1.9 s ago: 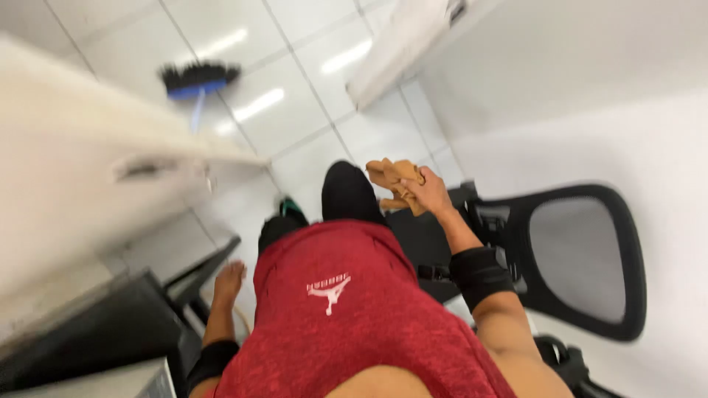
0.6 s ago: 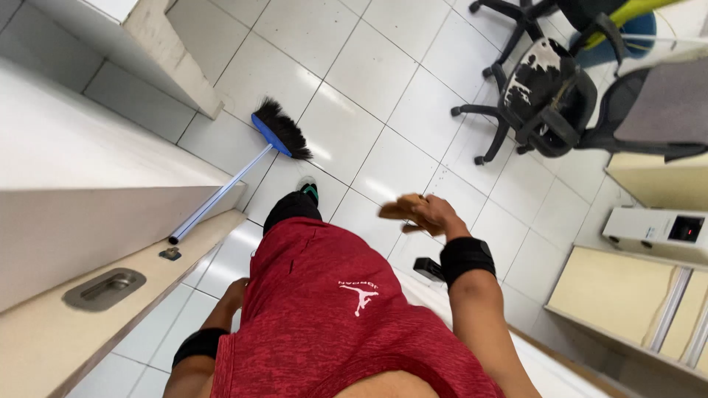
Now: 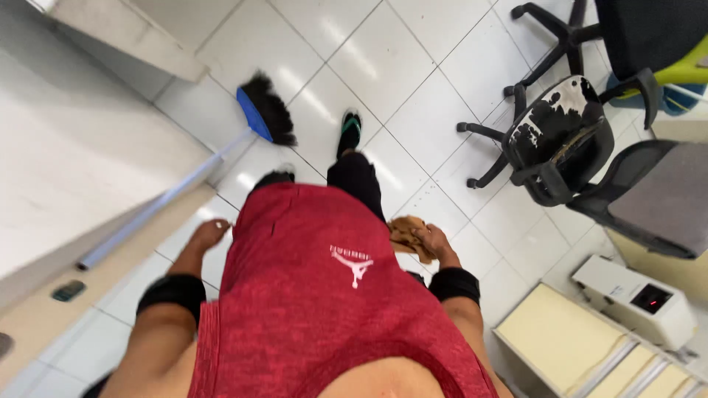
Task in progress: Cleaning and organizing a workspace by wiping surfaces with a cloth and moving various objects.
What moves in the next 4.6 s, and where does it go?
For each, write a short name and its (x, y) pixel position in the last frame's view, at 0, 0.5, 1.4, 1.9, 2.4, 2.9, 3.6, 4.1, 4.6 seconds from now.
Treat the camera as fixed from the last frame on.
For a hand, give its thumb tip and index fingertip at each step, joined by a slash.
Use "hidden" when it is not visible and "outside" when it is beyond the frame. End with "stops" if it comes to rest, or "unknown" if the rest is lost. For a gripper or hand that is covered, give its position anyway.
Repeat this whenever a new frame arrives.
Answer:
brown cloth: (409, 235) (471, 119) (405, 49) (393, 23) outside outside outside outside outside
left hand: (232, 225)/(229, 225) (293, 187)/(286, 187) (437, 85)/(365, 87) (425, 9)/(396, 16) outside outside outside outside outside
right hand: (415, 230)/(419, 229) (463, 111)/(466, 110) (443, 12)/(399, 16) outside outside outside outside outside outside

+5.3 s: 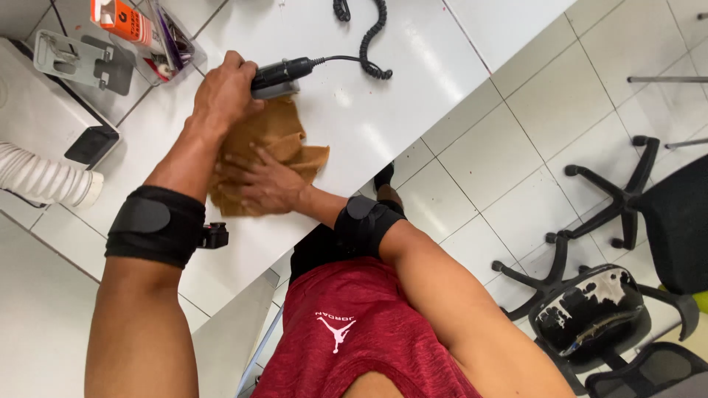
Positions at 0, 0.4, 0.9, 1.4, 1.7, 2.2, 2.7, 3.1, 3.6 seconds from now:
brown cloth: (269, 153) (381, 59) (330, 55) (354, 67) (376, 44) (389, 57) (402, 71) (445, 40) hidden
black corded rotary tool with grey stand: (277, 76) (275, 33) outside outside outside (170, 10) (178, 65) (152, 63) (142, 79)
left hand: (255, 106)/(249, 74) (262, 77)/(246, 34) (239, 55)/(209, 8) (243, 73)/(209, 31) (253, 68)/(216, 35) (219, 80)/(196, 59) (206, 91)/(180, 79) (185, 117)/(167, 100) (183, 123)/(173, 111)
right hand: (244, 207)/(222, 190) (333, 87)/(338, 51) (269, 74)/(259, 38) (295, 84)/(276, 53) (318, 38)/outside unknown

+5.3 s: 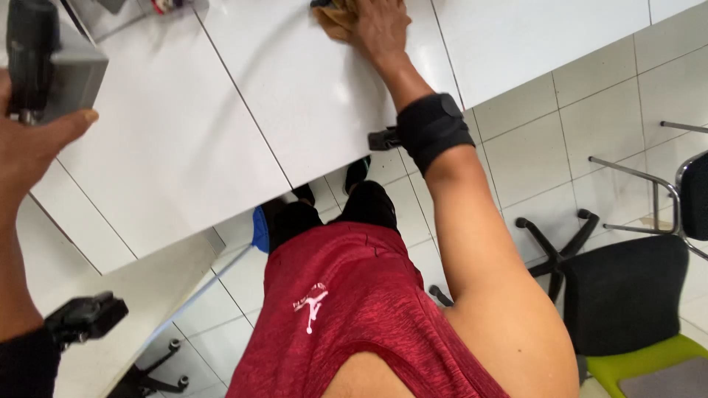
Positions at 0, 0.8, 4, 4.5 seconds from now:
brown cloth: hidden (521, 177) hidden (492, 35)
black corded rotary tool with grey stand: (42, 61) (258, 10) (244, 6) (244, 6)
left hand: (97, 119)/(62, 89) (248, 47)/(228, 19) (554, 211)/(554, 203) (521, 222)/(520, 218)

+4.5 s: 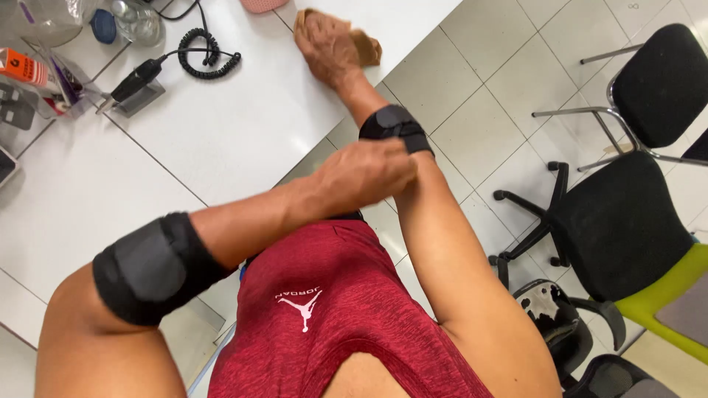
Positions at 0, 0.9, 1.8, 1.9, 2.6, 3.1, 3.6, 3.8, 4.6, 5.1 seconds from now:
brown cloth: (348, 42) outside (123, 280) (130, 273) (52, 297) (40, 295) (63, 267) (72, 245) (21, 196) outside
white dust collector with ribbed hose: (6, 166) (6, 166) (6, 166) (6, 166) (6, 166) outside outside outside outside outside
left hand: (399, 177)/(397, 174) (205, 382)/(202, 383) (148, 297)/(110, 273) (164, 288)/(131, 258) outside outside outside outside outside outside
right hand: (310, 45)/(299, 23) outside (118, 261)/(95, 261) (98, 260)/(82, 257) (76, 298)/(58, 292) (83, 306)/(48, 306) (103, 288)/(72, 286) (104, 274)/(76, 260) (36, 229)/(14, 202) outside

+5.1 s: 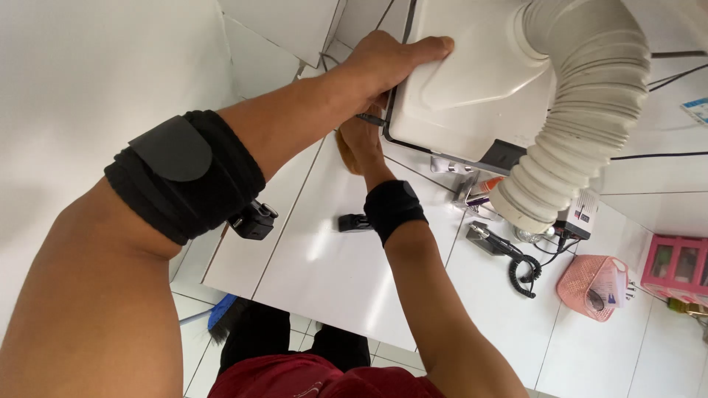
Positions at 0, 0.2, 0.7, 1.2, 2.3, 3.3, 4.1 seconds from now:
brown cloth: (348, 149) (346, 146) (343, 89) (337, 91) (339, 142) hidden (248, 235)
white dust collector with ribbed hose: (487, 83) (483, 77) (478, 71) (477, 73) (478, 79) (470, 105) (414, 141)
left hand: (449, 48)/(422, 72) (449, 46)/(420, 69) (444, 41)/(411, 57) (443, 37)/(409, 57) (446, 31)/(422, 41) (460, 69)/(429, 73) (383, 128)/(360, 130)
right hand: (351, 98)/(363, 90) (326, 93)/(346, 74) (324, 90)/(347, 68) (326, 90)/(350, 66) (315, 148)/(329, 119) (246, 226)/(227, 210) (277, 245)/(267, 232)

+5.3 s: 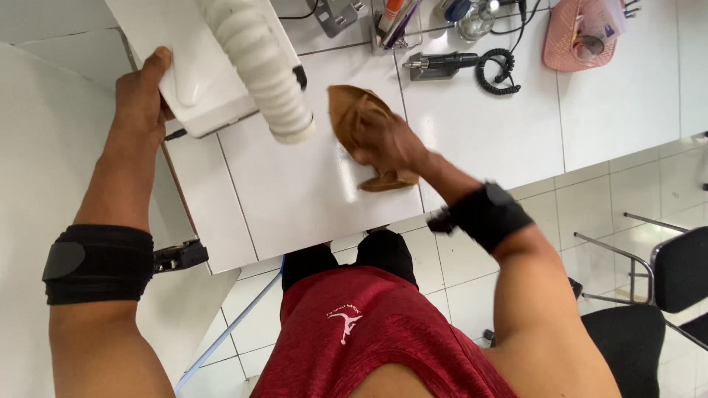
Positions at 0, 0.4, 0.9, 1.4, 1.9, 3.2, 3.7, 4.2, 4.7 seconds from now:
brown cloth: (365, 130) (353, 142) (353, 142) (353, 142) (348, 134) (383, 136) (361, 102) (335, 21) (322, 1)
white dust collector with ribbed hose: (210, 55) (230, 102) (236, 77) (229, 46) (239, 51) (232, 16) stops
grey metal phone stand: (337, 14) (337, 14) (337, 14) (337, 14) (337, 14) (337, 14) outside (327, 152) (312, 166)
left hand: (166, 51)/(173, 70) (192, 104)/(190, 117) (201, 79)/(202, 95) (187, 26)/(192, 52) (177, 29)/(172, 59) (336, 37)/(328, 40) outside (303, 157)/(299, 152) (286, 173)/(284, 168)
right hand: (362, 154)/(354, 127) (283, 45)/(273, 17) outside outside (339, 160)/(335, 126) (390, 181)/(388, 145) (361, 145)/(348, 113) (328, 57)/(325, 21) (311, 28)/outside

